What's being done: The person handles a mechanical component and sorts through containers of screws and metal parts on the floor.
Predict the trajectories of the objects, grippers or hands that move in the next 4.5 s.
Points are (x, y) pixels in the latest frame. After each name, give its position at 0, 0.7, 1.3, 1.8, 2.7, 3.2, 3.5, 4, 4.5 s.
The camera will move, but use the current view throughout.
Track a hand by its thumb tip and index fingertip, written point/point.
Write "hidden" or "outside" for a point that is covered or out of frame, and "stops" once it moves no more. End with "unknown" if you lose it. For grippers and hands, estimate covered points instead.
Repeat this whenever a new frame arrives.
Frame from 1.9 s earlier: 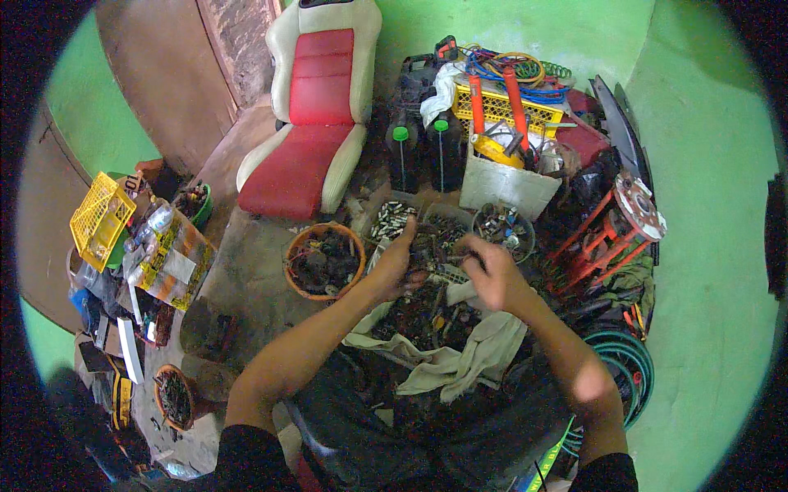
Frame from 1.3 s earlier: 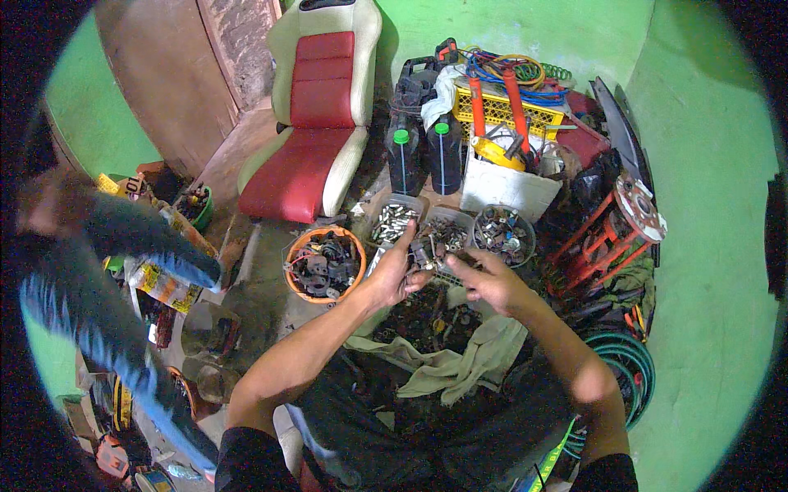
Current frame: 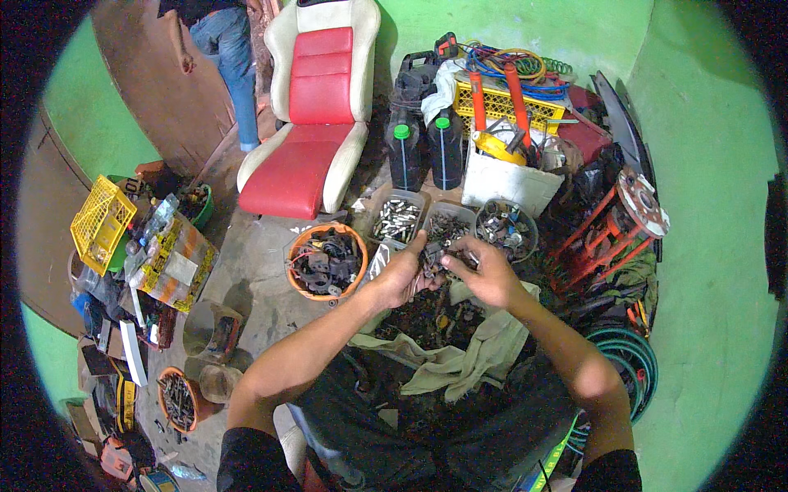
small dark metal component with bolt: (432, 260) (411, 252) (419, 251) (417, 233) (446, 250) (441, 249) (440, 256) (442, 273) (418, 246)
left hand: (423, 232)/(446, 249) (401, 230)/(421, 248) (416, 232)/(431, 248) (415, 215)/(432, 221) (448, 269)/(450, 230) (438, 268)/(445, 233) (449, 280)/(451, 236) (451, 294)/(455, 256) (434, 262)/(430, 237)
right hand: (446, 260)/(454, 251) (476, 239)/(474, 249) (459, 231)/(454, 230) (464, 228)/(462, 217) (471, 242)/(465, 231) (465, 247)/(470, 235) (453, 267)/(460, 244) (455, 283)/(457, 261) (525, 215)/(504, 219)

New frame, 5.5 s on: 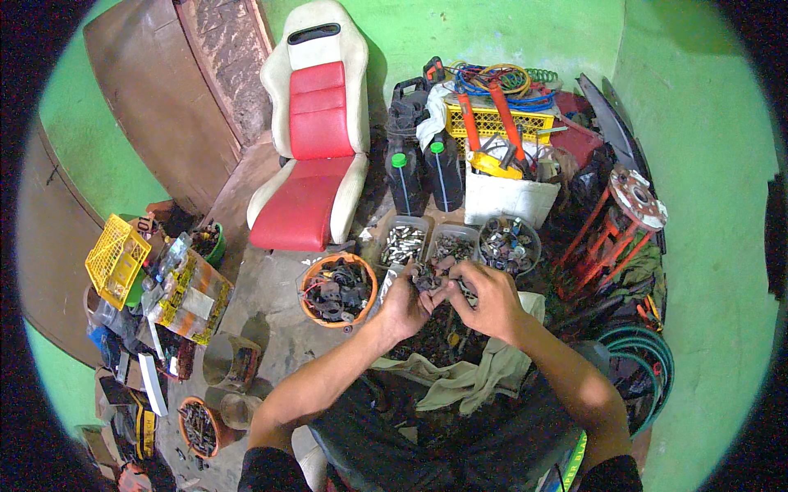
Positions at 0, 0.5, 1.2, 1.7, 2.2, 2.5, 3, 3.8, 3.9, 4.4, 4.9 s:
small dark metal component with bolt: (426, 278) (437, 281) (437, 283) (431, 288) (429, 292) (437, 291) (433, 293) (425, 276) (424, 275) (428, 255) (432, 262)
left hand: (412, 258)/(438, 262) (417, 258)/(444, 264) (427, 268)/(441, 270) (419, 263)/(436, 275) (428, 262)/(440, 290) (436, 261)/(445, 284) (425, 256)/(442, 287) (424, 264)/(434, 263) (424, 262)/(434, 261) (415, 252)/(423, 242) (431, 265)/(435, 251)
right hand: (450, 288)/(454, 274) (441, 290)/(462, 277) (439, 296)/(451, 275) (440, 293)/(450, 284) (471, 269)/(458, 270) (445, 290)/(452, 276) (458, 271)/(453, 281) (467, 287)/(465, 288) (461, 264)/(457, 264) (443, 250)/(447, 239) (444, 273)/(450, 258)

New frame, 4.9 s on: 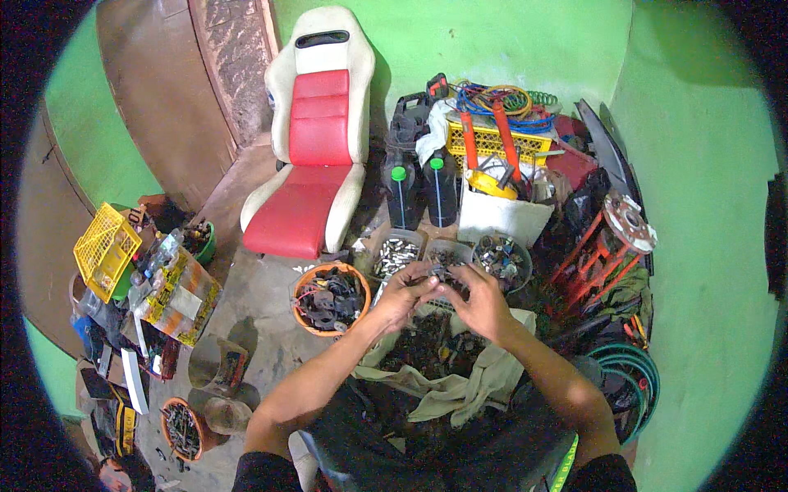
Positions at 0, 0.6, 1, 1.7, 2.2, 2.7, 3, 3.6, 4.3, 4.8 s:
small dark metal component with bolt: (436, 276) (424, 282) (439, 284) (437, 286) (441, 291) (445, 301) (445, 298) (436, 298) hidden hidden
left hand: (434, 278)/(438, 265) (427, 279)/(444, 269) (431, 285)/(440, 270) (428, 284)/(440, 269) (430, 289)/(446, 273) (435, 298)/(450, 287) (435, 292)/(453, 283) (427, 280)/(442, 280) (423, 310)/(418, 305) (426, 325)/(422, 313)
right hand: (448, 287)/(454, 273) (477, 267)/(467, 265) (454, 287)/(462, 280) (465, 286)/(466, 281) (484, 270)/(477, 264) (458, 284)/(457, 278) (465, 276)/(462, 275) (457, 288)/(453, 290) (460, 322)/(455, 326) (468, 268)/(468, 271)

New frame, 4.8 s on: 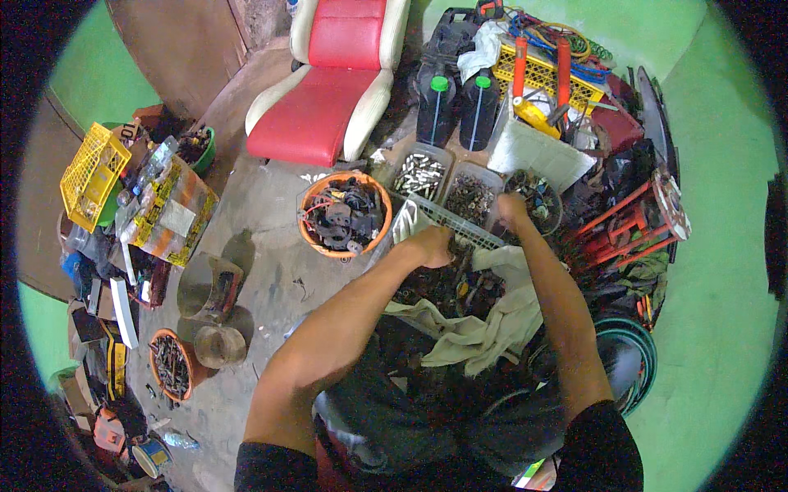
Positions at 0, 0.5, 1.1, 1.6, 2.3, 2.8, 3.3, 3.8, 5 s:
off-white cloth sack: (470, 310) (474, 299) (453, 298) (462, 298) stops
left hand: (453, 258)/(449, 243) (420, 280)/(419, 263) (410, 293)/(403, 278) (411, 299)/(399, 284) (420, 293)/(412, 275) (424, 291)/(414, 274) (424, 293)/(417, 274) (423, 301)/(418, 285) (408, 297)/(401, 281)
right hand: (498, 199)/(497, 203) (429, 301)/(424, 274) (418, 301)/(413, 281) (421, 305)/(416, 280) (428, 301)/(424, 287) (446, 271)/(445, 275) (431, 266)/(426, 272) (430, 295)/(436, 272) (437, 313)/(430, 300)

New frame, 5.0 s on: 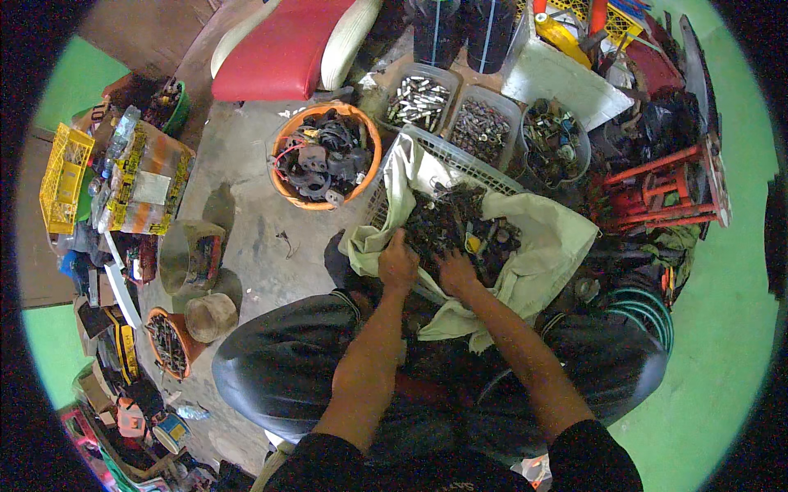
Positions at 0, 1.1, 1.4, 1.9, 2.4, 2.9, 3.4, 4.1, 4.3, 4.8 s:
off-white cloth sack: (470, 250) (468, 240) (464, 244) (457, 242) (471, 239) (467, 236) (470, 236) (472, 248) (478, 257) (481, 269)
left hand: (407, 250)/(398, 231) (407, 249)/(401, 234) (408, 247)/(401, 232) (407, 247)/(403, 235) (408, 246)/(402, 231) (408, 249)/(403, 232) (409, 248)/(402, 233) (406, 247)/(399, 230) (413, 247)/(403, 232) (420, 271)/(413, 258)
right hand: (441, 268)/(433, 250) (441, 275)/(445, 259) (436, 239)/(441, 220) (431, 243)/(420, 213) (413, 240)/(407, 221) (412, 246)/(405, 229) (411, 251)/(404, 234) (433, 260)/(426, 234) (446, 248)/(451, 224) (466, 230)/(468, 208)

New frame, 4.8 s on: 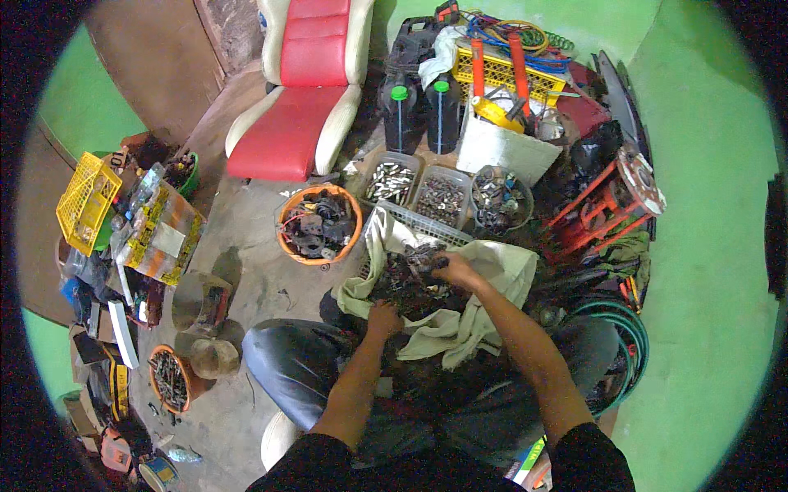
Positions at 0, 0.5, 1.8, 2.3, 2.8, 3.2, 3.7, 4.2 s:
off-white cloth sack: (436, 296) (426, 280) (448, 310) stops
handful of mixed bolts and metal scraps: (426, 262) (414, 286) (433, 262) (448, 249) (471, 246) (456, 218) (430, 238) (436, 226)
left hand: (396, 320)/(390, 310) (402, 319)/(393, 312) (412, 267)/(410, 267) (435, 215)/(429, 223) (425, 209)/(417, 215) (438, 210)/(469, 223) (414, 206)/(445, 212) (419, 200)/(443, 206)
right hand: (426, 276)/(426, 260) (414, 308)/(397, 297) (444, 277)/(445, 256) (446, 258)/(444, 233) (462, 247)/(461, 235) (449, 229)/(455, 205) (439, 247)/(433, 223) (466, 205)/(464, 194)

